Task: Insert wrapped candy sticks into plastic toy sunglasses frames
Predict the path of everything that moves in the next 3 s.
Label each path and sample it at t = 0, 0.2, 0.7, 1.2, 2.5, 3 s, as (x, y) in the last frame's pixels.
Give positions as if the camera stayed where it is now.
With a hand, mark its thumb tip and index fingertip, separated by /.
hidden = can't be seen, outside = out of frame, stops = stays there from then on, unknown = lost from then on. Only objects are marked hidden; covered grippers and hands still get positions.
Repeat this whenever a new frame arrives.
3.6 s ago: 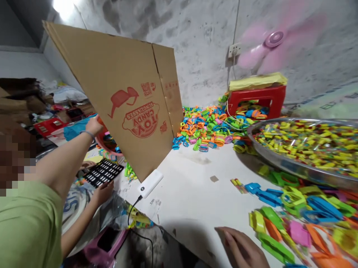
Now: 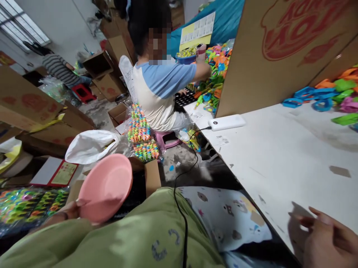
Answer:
right hand: (322, 212)/(314, 207) (318, 212)/(312, 205) (310, 208)/(311, 207) (332, 216)/(310, 206) outside outside

